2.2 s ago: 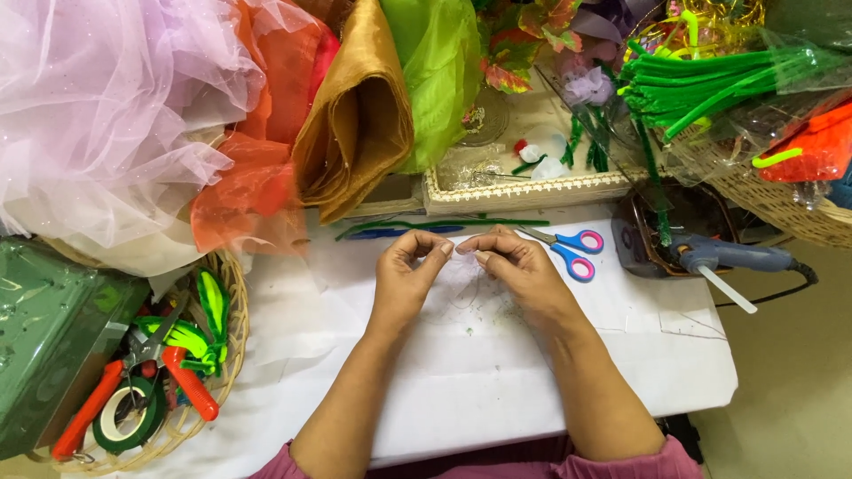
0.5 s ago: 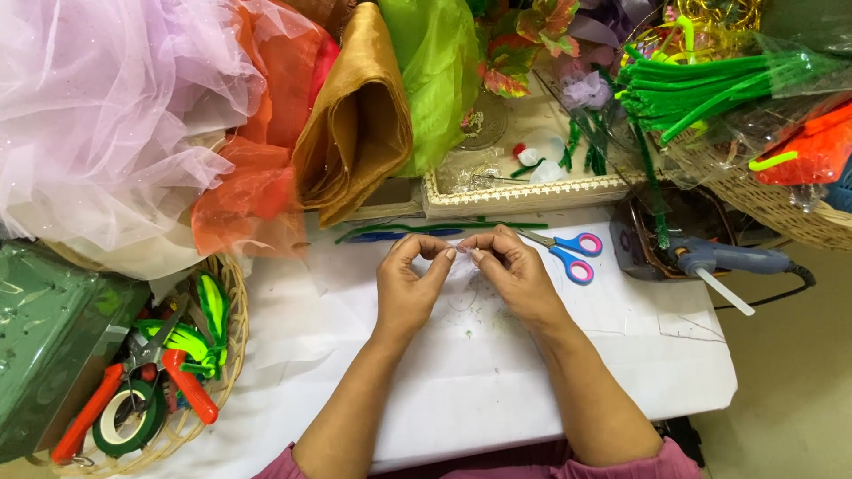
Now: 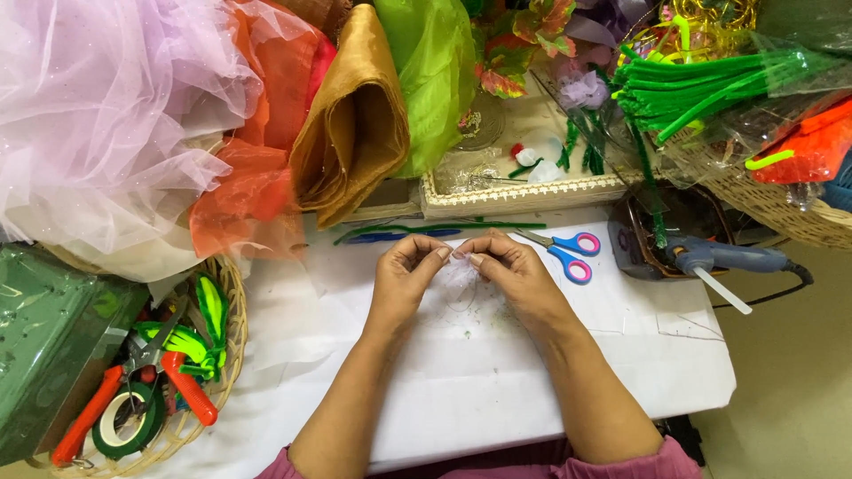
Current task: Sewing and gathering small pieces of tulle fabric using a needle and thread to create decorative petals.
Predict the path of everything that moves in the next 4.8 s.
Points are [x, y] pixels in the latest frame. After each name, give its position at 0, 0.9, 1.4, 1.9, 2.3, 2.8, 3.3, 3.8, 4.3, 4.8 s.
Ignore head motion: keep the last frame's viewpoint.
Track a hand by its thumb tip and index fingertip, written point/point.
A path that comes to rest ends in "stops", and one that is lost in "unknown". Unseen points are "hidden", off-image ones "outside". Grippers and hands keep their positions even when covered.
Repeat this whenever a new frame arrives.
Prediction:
small lilac tulle piece: [458, 270] [458, 265] [456, 268] [457, 271] [457, 267] [459, 259] [460, 254] [457, 253] [437, 238] [428, 234]
left hand: [449, 251]/[448, 246] [452, 253]/[451, 249] [451, 250]/[450, 249] [451, 252]/[450, 250] [452, 253]/[451, 252] [457, 258]/[455, 253] [448, 252]/[446, 251] [455, 258]/[457, 256] [430, 240]/[432, 237] [419, 234]/[421, 230]
right hand: [471, 260]/[458, 252] [467, 255]/[457, 246] [467, 257]/[459, 250] [466, 258]/[459, 251] [464, 256]/[468, 245] [465, 256]/[476, 241] [478, 239]/[477, 230] [466, 259]/[463, 261] [808, 445]/[786, 435] unknown

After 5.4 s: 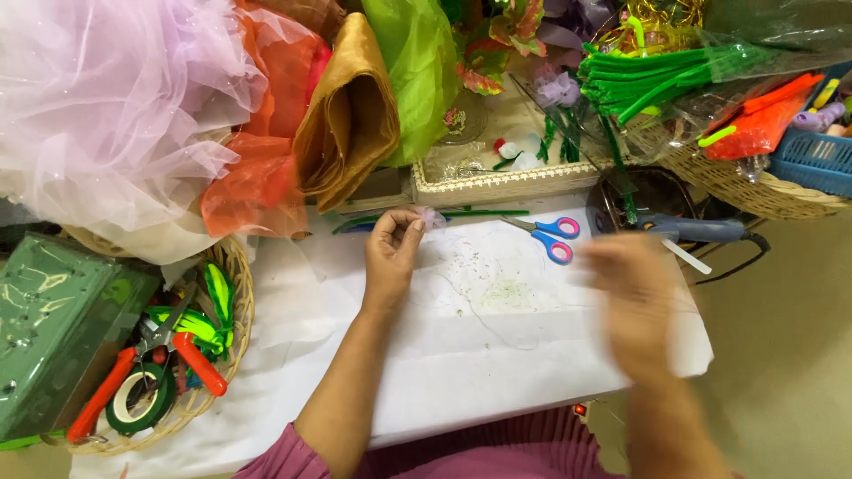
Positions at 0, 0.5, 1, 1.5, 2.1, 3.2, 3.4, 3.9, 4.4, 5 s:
small lilac tulle piece: [429, 217] [430, 215] [428, 215] [434, 223] [441, 231] [435, 226] [438, 228] [436, 227] [437, 228] [439, 217]
sewing needle with thread: hidden [432, 250] [407, 314] [450, 224] [457, 217] [469, 240] [455, 240] [453, 238] [456, 234] [434, 249]
right hand: [622, 274]/[617, 253] [430, 251]/[429, 250] [408, 313]/[408, 307] [453, 226]/[450, 219] [466, 217]/[464, 215] [479, 232]/[483, 207] [462, 242]/[459, 239] [463, 243]/[458, 241] [467, 242]/[459, 237] [446, 258]/[434, 248]

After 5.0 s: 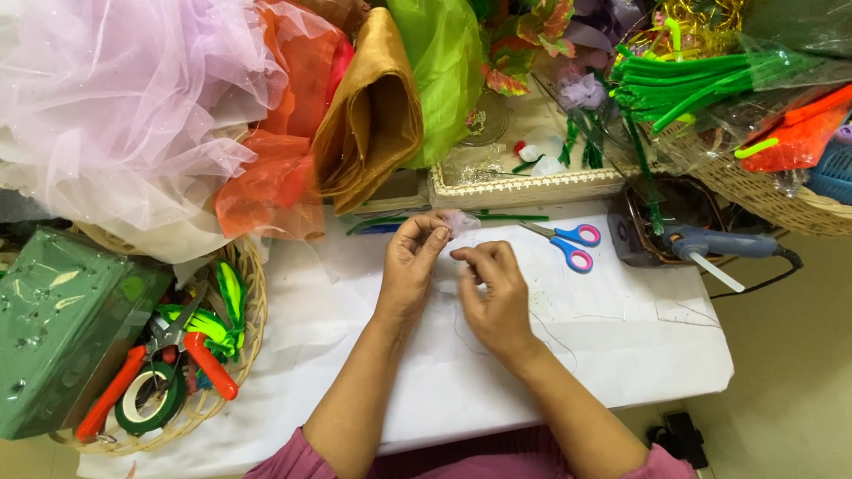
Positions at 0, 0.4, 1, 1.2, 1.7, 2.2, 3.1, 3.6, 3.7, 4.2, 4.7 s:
small lilac tulle piece: [459, 222] [460, 219] [457, 218] [455, 216] [458, 220] [459, 233] [461, 240] [466, 244] [464, 245] [465, 239] [471, 244]
sewing needle with thread: [454, 255] [442, 260] [440, 261] [439, 275] [423, 306] [448, 271] [486, 220] [487, 216] [484, 214] [496, 221] [478, 233]
right hand: [465, 264]/[453, 254] [446, 264]/[444, 261] [444, 263]/[443, 260] [444, 276]/[442, 274] [429, 303]/[426, 301] [482, 275]/[479, 271] [483, 231]/[485, 232] [486, 229]/[476, 223] [477, 239]/[473, 229] [500, 220]/[487, 217] [487, 234]/[482, 228]

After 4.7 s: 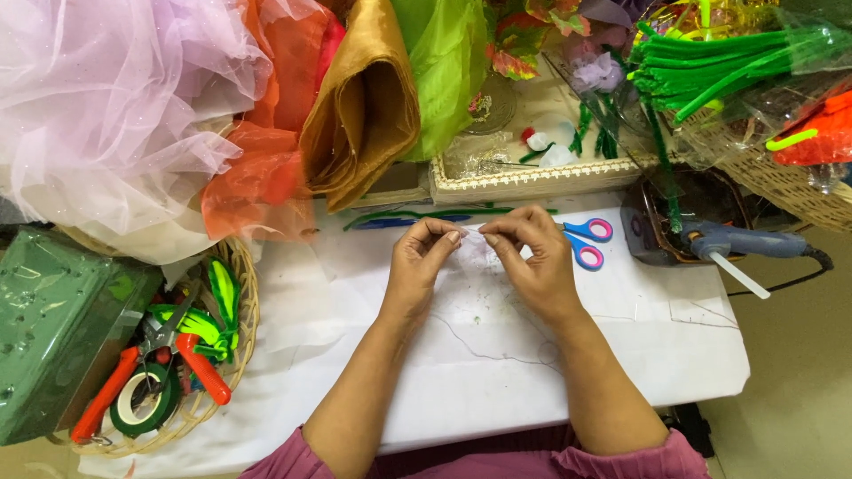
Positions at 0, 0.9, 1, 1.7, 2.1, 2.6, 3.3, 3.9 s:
small lilac tulle piece: [471, 245] [465, 247] [465, 246] [468, 251] [467, 243] [465, 246] [442, 234] [437, 231]
left hand: [459, 232]/[458, 230] [457, 230]/[456, 228] [457, 230]/[456, 228] [460, 234]/[461, 233] [466, 239]/[464, 240] [464, 242]/[466, 245] [431, 224]/[435, 224] [426, 218]/[428, 218]
right hand: [488, 234]/[483, 228] [483, 238]/[470, 232] [484, 238]/[470, 231] [479, 237]/[468, 232] [478, 240]/[480, 235] [472, 240]/[469, 238] [754, 243]/[751, 255] outside

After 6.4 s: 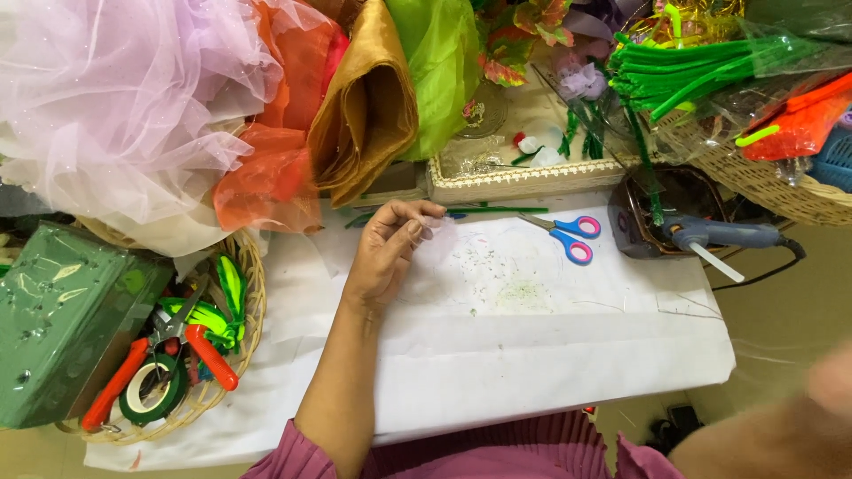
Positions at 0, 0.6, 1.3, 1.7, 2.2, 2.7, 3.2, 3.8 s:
small lilac tulle piece: [435, 241] [424, 242] [448, 242] [464, 233] [451, 236] [461, 232] [453, 227] [453, 230]
sewing needle with thread: hidden [448, 213] [450, 218] [476, 215] hidden hidden hidden hidden
left hand: [420, 223]/[421, 221] [418, 213]/[419, 214] [439, 218]/[435, 207] [451, 230]/[455, 225] [442, 227]/[442, 223] [459, 235]/[452, 220] [455, 229]/[446, 226] [458, 237]/[447, 216]
right hand: [754, 223]/[749, 229] [446, 244]/[441, 229] [456, 241]/[454, 228] [478, 224]/[479, 214] [461, 232]/[452, 223] [468, 226]/[467, 223] [468, 229]/[459, 219] [463, 233]/[463, 229]

